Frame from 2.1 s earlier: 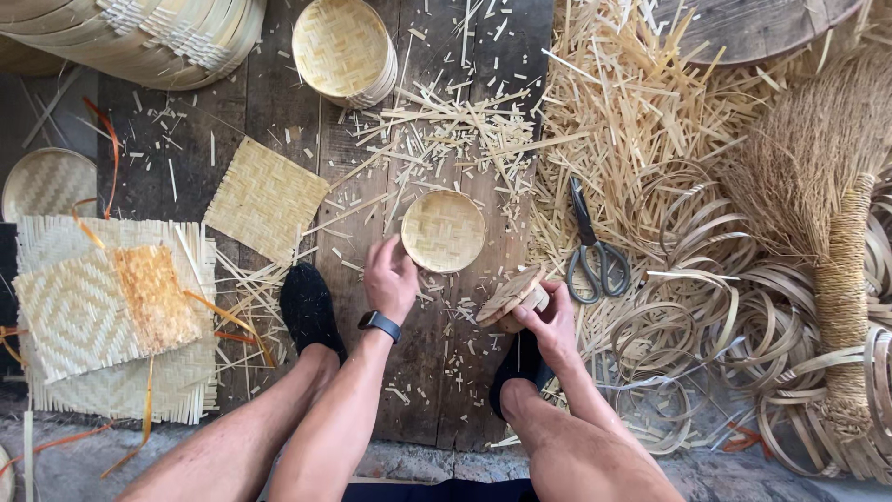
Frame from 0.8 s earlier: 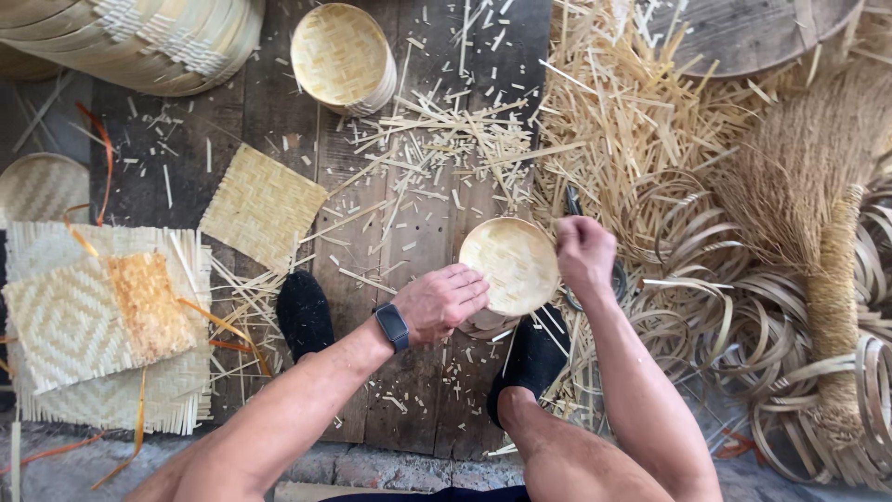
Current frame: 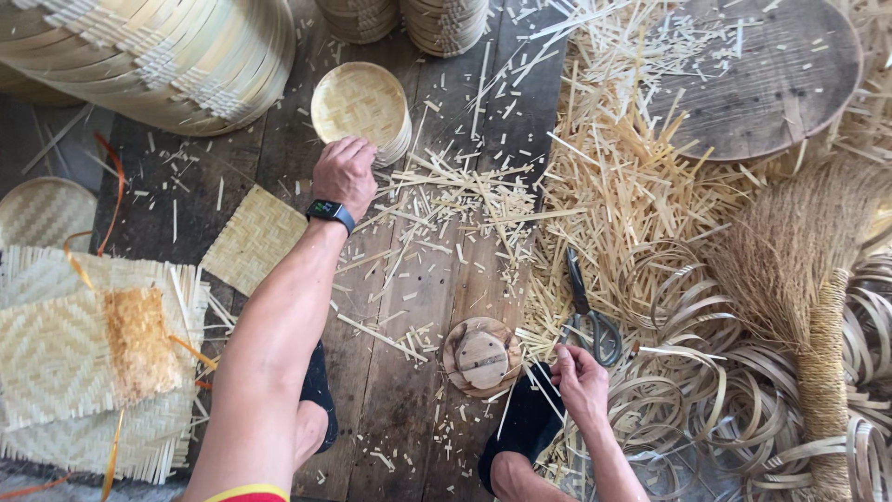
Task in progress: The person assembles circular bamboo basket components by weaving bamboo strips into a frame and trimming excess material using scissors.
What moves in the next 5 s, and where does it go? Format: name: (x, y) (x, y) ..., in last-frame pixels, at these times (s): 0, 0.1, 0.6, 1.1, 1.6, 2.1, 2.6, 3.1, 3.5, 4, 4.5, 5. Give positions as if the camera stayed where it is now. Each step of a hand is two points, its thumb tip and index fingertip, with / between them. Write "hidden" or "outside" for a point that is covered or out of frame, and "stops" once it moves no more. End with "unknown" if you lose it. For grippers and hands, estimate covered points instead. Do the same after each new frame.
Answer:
round wooden mold: (481, 357) (481, 357) (511, 370) (479, 319) (446, 308) (446, 308) (446, 308) (446, 308) (446, 308) (446, 308) hidden hidden
small yellow woven bamboo mat: (255, 240) (255, 240) (255, 240) (255, 240) (255, 240) (264, 242) (380, 267) (461, 308) (459, 304) (489, 318) (458, 304) (449, 301)
left hand: (370, 154)/(375, 147) (366, 159)/(372, 154) (430, 227)/(419, 204) (438, 299)/(433, 288) (293, 298)/(234, 248) (288, 300)/(261, 273) (358, 289)/(363, 287) (419, 312)/(389, 286) (420, 306)/(410, 301) (477, 365)/(477, 352) (423, 313)/(415, 302) (424, 312)/(401, 286)
right hand: (561, 351)/(556, 350) (560, 348)/(555, 348) (482, 408)/(502, 338) (514, 317)/(505, 312) (489, 357)/(492, 348) (480, 358)/(483, 353) (507, 326)/(492, 327) (493, 316)/(497, 309) (482, 322)/(507, 302) (474, 355)/(471, 327) (457, 355)/(459, 317) (667, 385)/(678, 382)

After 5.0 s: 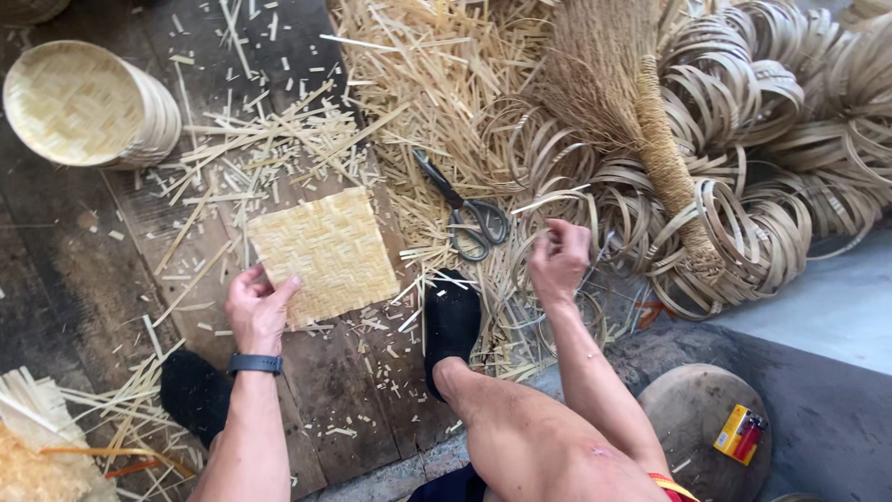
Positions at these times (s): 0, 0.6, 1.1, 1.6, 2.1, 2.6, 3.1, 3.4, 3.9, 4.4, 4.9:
small yellow woven bamboo mat: (322, 257) (306, 280) stops
thin bamboo ring: hidden (627, 232) (423, 267) (409, 427) (391, 387) (331, 319) (332, 323) (337, 314) (327, 292) (313, 272) (318, 260)
left hand: (295, 279)/(262, 266) (373, 258)/(364, 239) (353, 275)/(380, 256) (261, 294)/(371, 348) (272, 283)/(312, 332) (243, 275)/(259, 306) (251, 280)/(267, 305) (256, 273)/(262, 305) (244, 267)/(261, 289) (257, 265)/(260, 274) (278, 268)/(265, 256)
right hand: (542, 232)/(551, 225) (657, 206)/(639, 208) (475, 332)/(471, 283) (381, 387)/(356, 379) (317, 346)/(318, 318) (383, 234)/(394, 274) (377, 240)/(392, 279) (379, 224)/(396, 261) (373, 228)/(372, 258) (344, 248)/(349, 241) (355, 240)/(356, 228)

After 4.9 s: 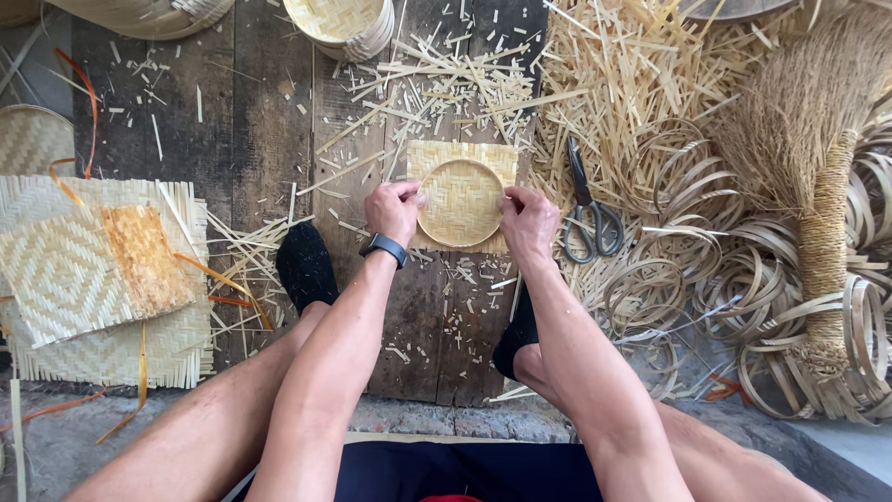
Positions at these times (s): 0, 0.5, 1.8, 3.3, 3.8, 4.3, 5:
left hand: (422, 195)/(416, 180) (421, 193)/(410, 186) (429, 177)/(423, 161) (469, 151)/(463, 156) (456, 150)/(436, 125) (415, 176)/(409, 189) (411, 190)/(410, 201)
right hand: (503, 199)/(507, 188) (504, 192)/(508, 187) (505, 187)/(508, 202) (497, 176)/(500, 192) (463, 129)/(465, 145) (422, 156)/(451, 160) (409, 170)/(421, 175)

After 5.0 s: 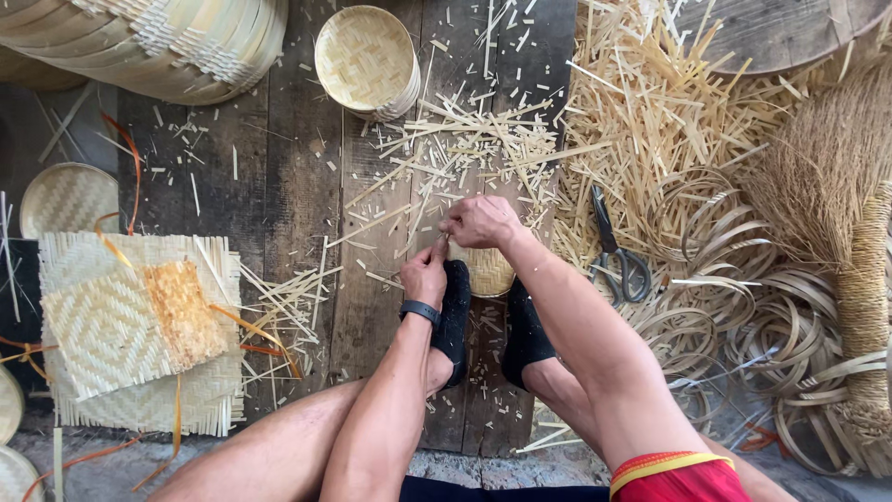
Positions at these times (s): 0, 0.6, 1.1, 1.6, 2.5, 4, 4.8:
small yellow woven bamboo mat: (481, 262) (486, 252) (511, 262) (524, 243) (511, 250) (522, 264) (514, 259)
thin bamboo ring: (479, 258) (486, 252) (511, 267) (520, 249) (512, 257) (522, 267) (514, 264)
dark metal scissors: (610, 248) (610, 248) (600, 251) (597, 273) (578, 269) stops
left hand: (443, 239)/(441, 248) (465, 242)/(464, 232) (501, 313)/(509, 303) (533, 280)/(536, 234) (532, 278)/(521, 236) (538, 291)/(528, 246) (537, 286)/(507, 241)
right hand: (442, 224)/(453, 226) (580, 229)/(565, 215) (611, 310)/(633, 294) (601, 313)/(620, 300) (591, 286)/(619, 279) (583, 278)/(623, 259) (598, 281)/(626, 270)

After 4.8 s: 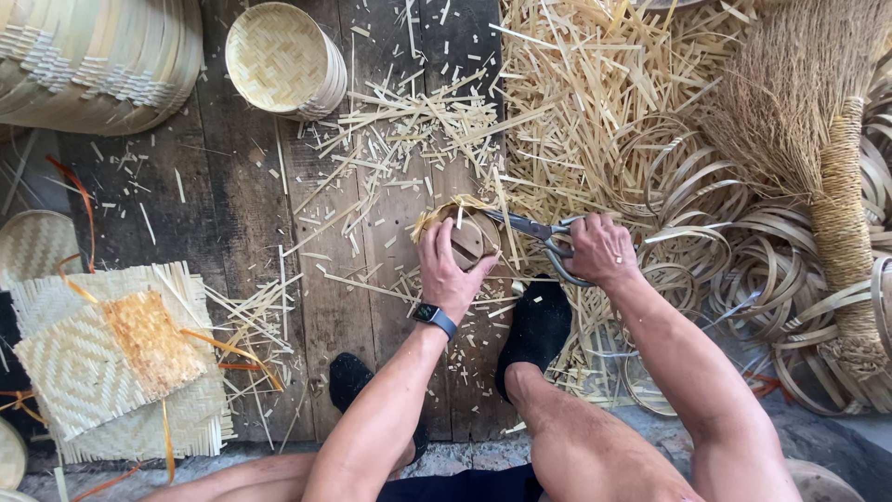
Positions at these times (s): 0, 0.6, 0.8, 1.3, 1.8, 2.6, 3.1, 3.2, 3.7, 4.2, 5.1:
round wooden mold: (467, 241) (469, 247) (463, 243) (464, 245) (469, 248) (479, 267) (480, 256) (479, 249) (473, 252) (464, 248) (481, 233)
small yellow woven bamboo mat: (461, 236) (464, 240) (461, 237) (461, 242) (464, 244) (481, 257) (480, 252) (479, 244) (473, 255) (463, 250) (479, 220)
thin bamboo ring: (461, 241) (464, 245) (461, 243) (461, 242) (464, 244) (481, 257) (480, 252) (479, 244) (473, 255) (463, 250) (479, 220)
dark metal scissors: (542, 231) (530, 231) (539, 231) (539, 232) (541, 232) (562, 208) stops
left hand: (488, 260)/(450, 219) (487, 265)/(480, 226) (485, 268)/(462, 221) (485, 266)/(467, 218) (472, 279)/(490, 237) (488, 228)/(485, 214) (466, 209)/(460, 201) (449, 222)/(443, 223) (441, 236)/(435, 232) (441, 267)/(448, 265) (457, 206)/(461, 198)
right hand: (558, 247)/(587, 232) (541, 248)/(571, 225) (562, 243)/(582, 228) (563, 244)/(582, 228) (568, 252)/(586, 237) (507, 243)/(512, 237) (510, 239)/(528, 231) (516, 252)/(520, 249) (505, 250)/(508, 253) (496, 255)/(496, 262) (461, 242)/(501, 222)

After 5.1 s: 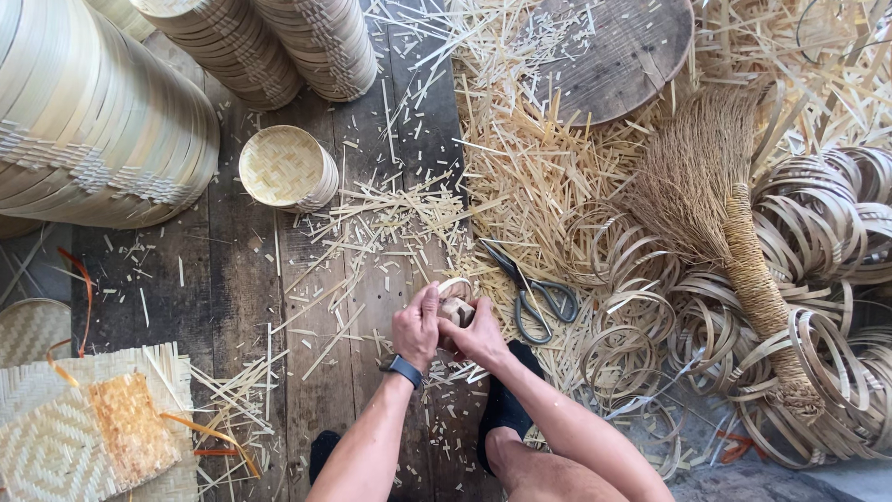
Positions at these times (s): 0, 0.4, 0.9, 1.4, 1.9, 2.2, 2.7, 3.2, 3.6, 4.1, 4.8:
round wooden mold: (454, 311) (467, 311) (451, 326) (457, 337) (442, 327) stops
small yellow woven bamboo mat: (453, 300) (406, 314) (370, 287) (419, 309) (422, 314) (428, 271) (273, 162) stops
thin bamboo ring: (453, 300) (406, 314) (370, 287) (419, 309) (422, 314) (428, 271) (273, 162) stops
left hand: (432, 288)/(435, 281) (373, 281)/(384, 308) (318, 259)/(337, 258) (392, 269)/(395, 268) (473, 302)/(442, 288) (433, 318)/(438, 302) (291, 205)/(297, 194) (290, 207)/(300, 195) (271, 193)/(257, 178) (181, 406)/(117, 380) (123, 491)/(35, 501)
right hand: (438, 321)/(473, 301) (478, 321)/(475, 300) (477, 345)/(477, 311) (478, 323)/(486, 318) (486, 341)/(487, 337) (486, 341)/(487, 336) (485, 342)/(486, 336) (486, 342)/(488, 336) (488, 344)/(489, 338) (493, 339)/(495, 334) (498, 335)/(502, 331)

